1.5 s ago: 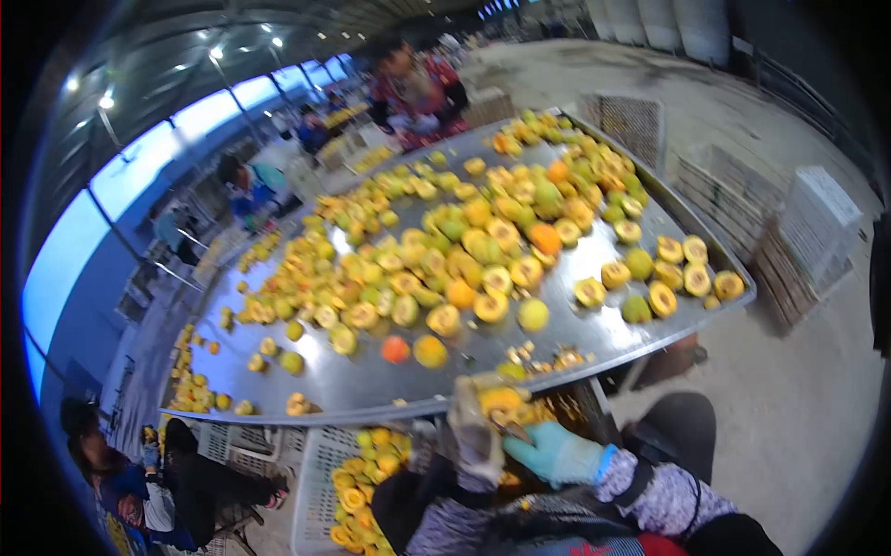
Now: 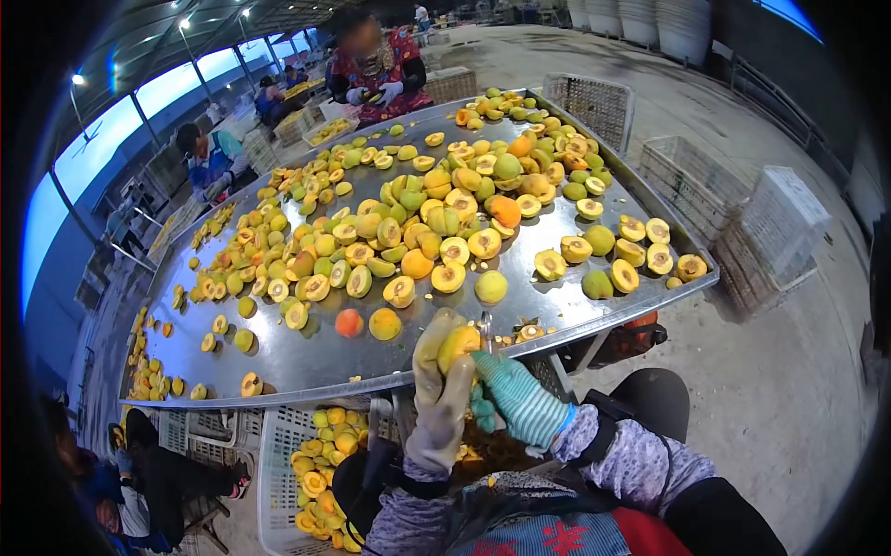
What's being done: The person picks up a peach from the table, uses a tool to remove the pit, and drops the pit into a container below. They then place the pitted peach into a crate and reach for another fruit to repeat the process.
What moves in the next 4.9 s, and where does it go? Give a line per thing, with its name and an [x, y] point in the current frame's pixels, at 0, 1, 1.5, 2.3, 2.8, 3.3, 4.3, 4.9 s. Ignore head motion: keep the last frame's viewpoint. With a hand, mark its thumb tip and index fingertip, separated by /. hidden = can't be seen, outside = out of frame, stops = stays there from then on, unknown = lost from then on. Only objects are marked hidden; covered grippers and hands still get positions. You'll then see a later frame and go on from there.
yellow peach half: [458, 349] [443, 374] [453, 375] [451, 373] [458, 376] [463, 374] [473, 389] [475, 400]
metal pitting knife: [486, 338] [459, 394] [466, 395] [464, 392] [467, 398] [461, 400] [479, 411] [476, 426]
left hand: [464, 361]/[441, 317] [401, 348]/[440, 346] [419, 343]/[458, 351] [414, 342]/[449, 346] [417, 345]/[460, 349] [432, 345]/[456, 347] [445, 351]/[472, 367] [447, 353]/[481, 375]
right hand: [474, 355]/[467, 377] [452, 406]/[461, 399] [464, 408]/[462, 405] [459, 405]/[470, 399] [456, 412]/[463, 414] [455, 408]/[457, 415] [472, 428]/[475, 420] [470, 445]/[465, 431]

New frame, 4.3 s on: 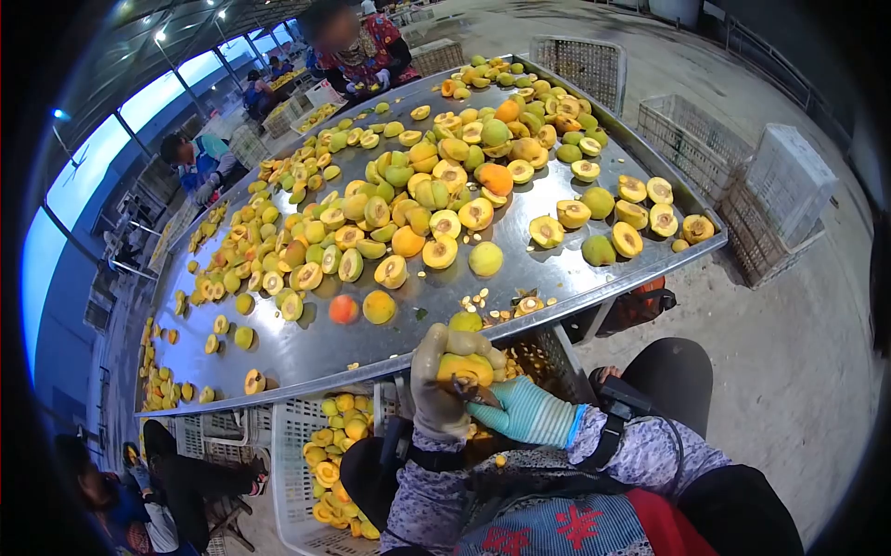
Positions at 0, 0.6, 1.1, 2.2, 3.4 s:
yellow peach half: [465, 373] [467, 385] [370, 396] hidden hidden
metal pitting knife: [477, 393] [475, 409] [494, 365] [471, 415] [449, 360]
orange-yellow peach half: [379, 306] [379, 306] [379, 306] [379, 306] [423, 349]
left hand: [432, 334]/[463, 349] [434, 336]/[472, 358] [327, 369]/[360, 356] [274, 416]/[290, 416] [375, 322]/[418, 313]
right hand: [470, 413]/[475, 402] [469, 430]/[464, 414] [487, 383]/[500, 375] [481, 440]/[485, 424] [452, 378]/[459, 357]

